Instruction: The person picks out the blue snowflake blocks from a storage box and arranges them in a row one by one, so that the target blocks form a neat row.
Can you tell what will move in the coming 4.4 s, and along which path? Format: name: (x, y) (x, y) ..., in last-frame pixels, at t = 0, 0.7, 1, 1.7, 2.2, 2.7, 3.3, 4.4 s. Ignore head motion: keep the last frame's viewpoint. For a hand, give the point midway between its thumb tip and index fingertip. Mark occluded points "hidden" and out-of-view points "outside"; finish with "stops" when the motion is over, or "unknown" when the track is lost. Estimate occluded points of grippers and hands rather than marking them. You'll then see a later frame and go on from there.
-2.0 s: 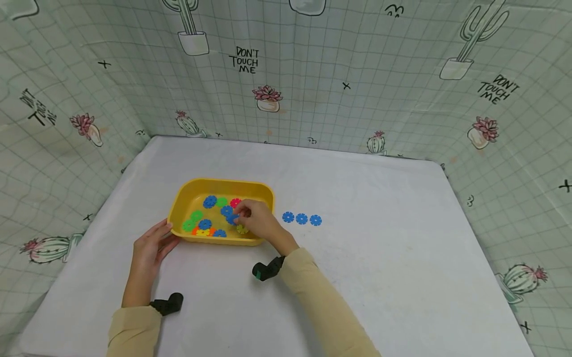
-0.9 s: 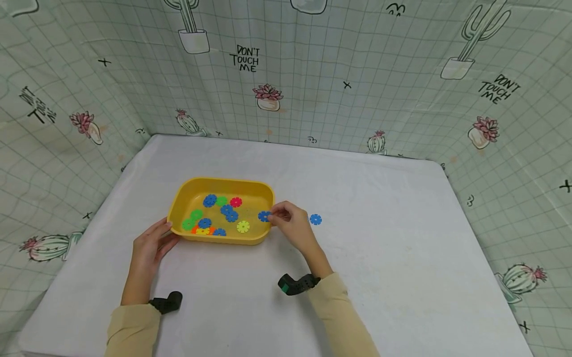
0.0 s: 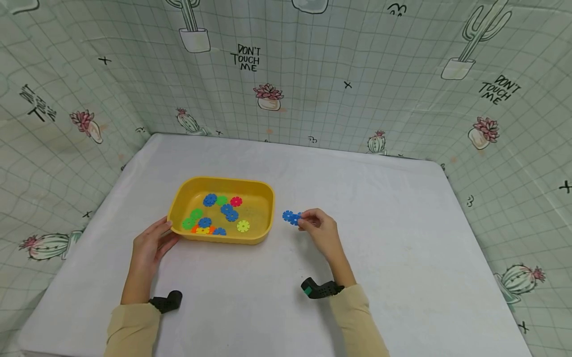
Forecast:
blue snowflake block: (296, 219) (320, 221) (326, 224) (331, 222) stops
right hand: (301, 218) (326, 221) (332, 222) (336, 220) (336, 220) (335, 222) (336, 222) (334, 213)

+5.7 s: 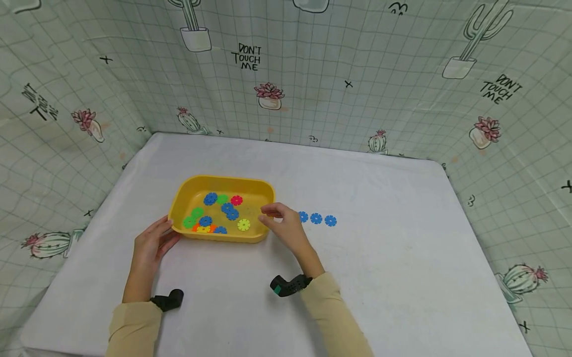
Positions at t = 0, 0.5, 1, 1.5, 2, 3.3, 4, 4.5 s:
right hand: (263, 213) (258, 211) (242, 213) (235, 211) (236, 214) (238, 218) (239, 217) (246, 210)

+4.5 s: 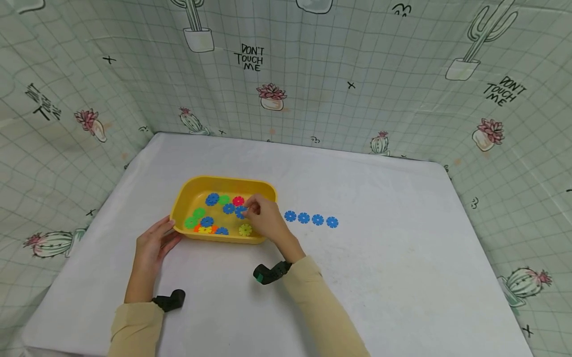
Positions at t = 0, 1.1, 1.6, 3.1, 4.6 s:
blue snowflake block: (241, 212) (302, 217) (325, 218) (346, 224) (345, 224)
right hand: (248, 210) (308, 216) (330, 218) (351, 222) (351, 220)

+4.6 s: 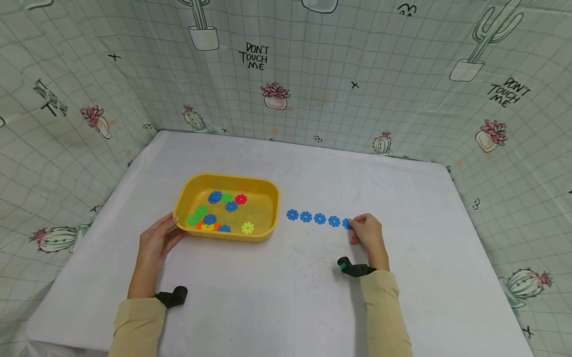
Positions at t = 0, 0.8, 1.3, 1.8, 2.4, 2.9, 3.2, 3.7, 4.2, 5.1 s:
right hand: (353, 220) (311, 214) (274, 216) (246, 220) (229, 220) (228, 221) (229, 222) (229, 225) stops

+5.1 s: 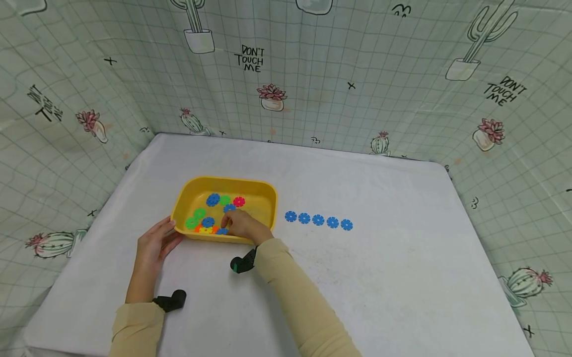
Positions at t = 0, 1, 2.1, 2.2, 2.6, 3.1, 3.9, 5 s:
blue snowflake block: (223, 232) (224, 229) (261, 215) (267, 215) (295, 220) (328, 224) (361, 227) (362, 227)
right hand: (228, 231) (230, 224) (269, 211) (276, 212) (303, 218) (335, 224) (368, 226) (368, 229)

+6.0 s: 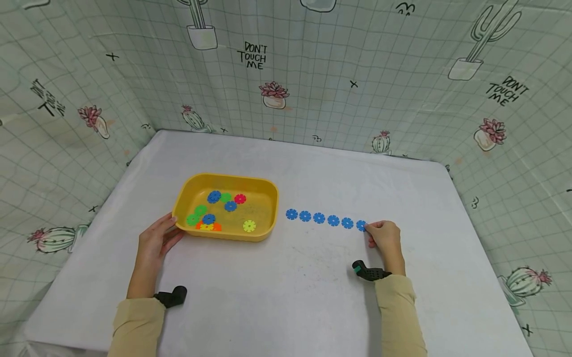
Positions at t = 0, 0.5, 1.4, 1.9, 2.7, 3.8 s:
right hand: (368, 227) (356, 216) (285, 215) (254, 213) (231, 208) (233, 210)

